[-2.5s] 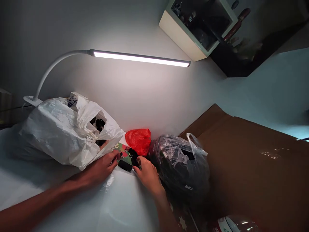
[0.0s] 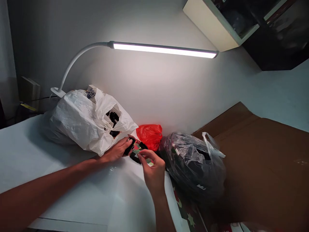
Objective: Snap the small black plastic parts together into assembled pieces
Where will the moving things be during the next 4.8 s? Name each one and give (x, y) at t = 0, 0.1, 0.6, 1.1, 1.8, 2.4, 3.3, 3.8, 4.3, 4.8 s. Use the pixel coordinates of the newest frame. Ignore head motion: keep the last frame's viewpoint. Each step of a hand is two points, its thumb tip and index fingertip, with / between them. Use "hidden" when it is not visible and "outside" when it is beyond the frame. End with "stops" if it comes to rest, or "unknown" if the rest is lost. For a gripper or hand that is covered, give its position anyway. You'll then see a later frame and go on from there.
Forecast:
black plastic housing: (129, 146) (129, 147) (132, 150) (133, 151) (133, 152) (137, 151) (134, 149) (135, 146) (136, 142) (134, 144)
small white label: (137, 155) (139, 149) (137, 151) (137, 152) (136, 153) (139, 150) (137, 147) (136, 145) hidden hidden
left hand: (136, 139)/(135, 145) (137, 139)/(137, 145) (139, 143)/(140, 143) (141, 144)/(142, 144) (142, 146)/(142, 144) (145, 145)/(146, 146) (144, 145)/(140, 148) (142, 139)/(140, 147) (146, 144)/(139, 145) (138, 148)/(138, 144)
right hand: (138, 153)/(138, 153) (142, 148)/(142, 149) (141, 147)/(140, 150) (141, 149)/(139, 150) (139, 149)/(139, 151) (144, 145)/(144, 144) (144, 150)/(143, 146) (147, 147)/(146, 147) (149, 144)/(147, 143) (145, 146)/(142, 144)

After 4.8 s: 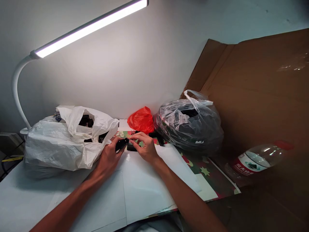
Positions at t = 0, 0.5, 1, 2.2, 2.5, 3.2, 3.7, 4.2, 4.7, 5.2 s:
black plastic housing: (122, 144) (122, 145) (124, 147) (123, 146) (129, 145) (129, 145) (125, 142) (127, 144) (125, 146) (125, 147)
left hand: (127, 145)/(126, 142) (126, 148)/(127, 142) (123, 149)/(128, 144) (126, 147)/(128, 142) (128, 148)/(131, 145) (122, 150)/(132, 147) (127, 142)/(129, 140) (129, 140)/(130, 140) (127, 139)/(128, 146) (123, 136)/(126, 142)
right hand: (131, 140)/(128, 140) (130, 142)/(127, 140) (128, 144)/(127, 141) (127, 143)/(129, 142) (127, 146)/(128, 145) (127, 145)/(127, 144) (133, 137)/(134, 137) (132, 140)/(131, 140) (130, 141)/(130, 138) (131, 144)/(127, 142)

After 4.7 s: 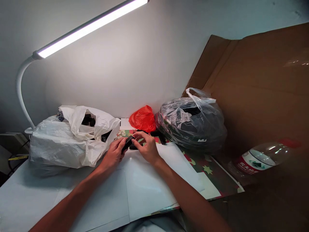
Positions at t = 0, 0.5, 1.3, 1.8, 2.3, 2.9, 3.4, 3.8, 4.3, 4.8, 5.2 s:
black plastic housing: (127, 144) (127, 146) (127, 145) (124, 146) (123, 146) (123, 144) (125, 151) (125, 147) (124, 148) (134, 161) (133, 165)
left hand: (129, 137)/(129, 144) (124, 135)/(128, 140) (125, 136)/(127, 143) (133, 141)/(131, 146) (133, 142)/(127, 148) (132, 141)/(125, 146) (131, 147)/(126, 150) (130, 147)/(129, 152) (125, 148)/(124, 151) (130, 163)/(135, 160) (126, 161)/(136, 162)
right hand: (132, 140)/(132, 137) (133, 142)/(128, 140) (133, 140)/(129, 140) (132, 140)/(128, 140) (130, 143)/(125, 142) (131, 139)/(128, 141) (131, 143)/(131, 150) (130, 144)/(133, 149) (127, 144)/(130, 149) (135, 133)/(135, 138) (123, 140)/(123, 140)

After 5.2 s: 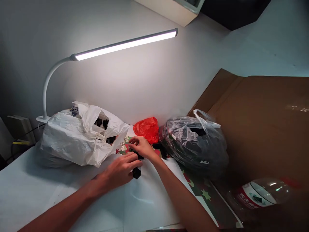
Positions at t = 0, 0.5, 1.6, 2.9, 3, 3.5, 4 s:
black plastic housing: (136, 171) (139, 177) (128, 151) (131, 154) (131, 154) (130, 150) (132, 152)
left hand: (130, 166)/(140, 169) (133, 175)/(138, 178) (131, 150)/(131, 150) (139, 145)/(135, 150) (141, 146)/(135, 151) (142, 146)/(134, 150) (144, 151)/(134, 154)
right hand: (129, 145)/(128, 144) (123, 149)/(122, 149) (142, 144)/(143, 143) (136, 150)/(133, 145) (136, 150)/(133, 144) (140, 147)/(133, 145) (141, 148)/(139, 155)

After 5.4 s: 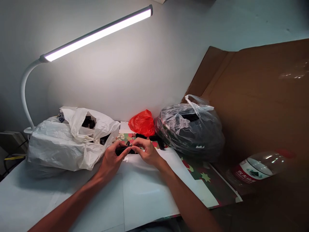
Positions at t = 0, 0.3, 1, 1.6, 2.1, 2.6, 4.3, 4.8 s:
black plastic housing: (123, 150) (122, 149) (183, 120) (172, 132) (178, 124) (190, 122) hidden hidden
black plastic housing: (133, 151) (133, 151) (133, 151) (133, 151) (133, 151) (133, 151) (126, 151) (124, 152)
left hand: (132, 147)/(127, 150) (131, 146)/(127, 148) (125, 148)/(126, 159) (130, 153)/(126, 162) (130, 155)/(129, 162) (123, 148)/(125, 153) (124, 145)/(127, 151) unknown
right hand: (131, 146)/(133, 150) (130, 147)/(130, 147) (188, 113)/(192, 116) (167, 127)/(166, 127) (174, 120)/(175, 121) (180, 115)/(182, 119) (117, 180)/(120, 178) (121, 181)/(118, 183)

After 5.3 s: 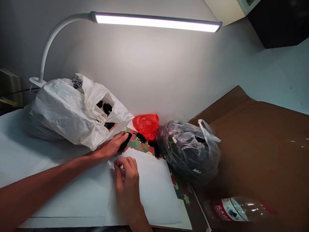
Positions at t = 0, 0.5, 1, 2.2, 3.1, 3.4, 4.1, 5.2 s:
black plastic housing: (125, 142) (126, 142) (128, 147) (127, 146) (128, 140) (129, 138) (132, 139) (133, 136)
small white label: (112, 164) (133, 147) (131, 147) (128, 147) (127, 139) (128, 138) (130, 141) hidden
left hand: (132, 133)/(125, 140) (131, 131)/(129, 140) (134, 135)/(138, 137) (136, 137)/(131, 143) (131, 131)/(131, 139) stops
right hand: (119, 166)/(112, 167) (137, 143)/(137, 145) (134, 143)/(134, 144) (130, 142)/(137, 136) (143, 144)/(140, 141) (143, 144)/(140, 143) (143, 144)/(142, 143) (141, 136)/(143, 135)

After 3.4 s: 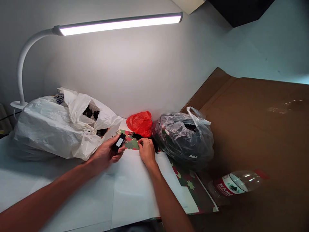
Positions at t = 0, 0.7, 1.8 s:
left hand: (121, 134)/(123, 143) (125, 134)/(125, 142) (127, 140)/(125, 141)
right hand: (140, 144)/(137, 143) (140, 144)/(138, 144) (133, 137)/(135, 136)

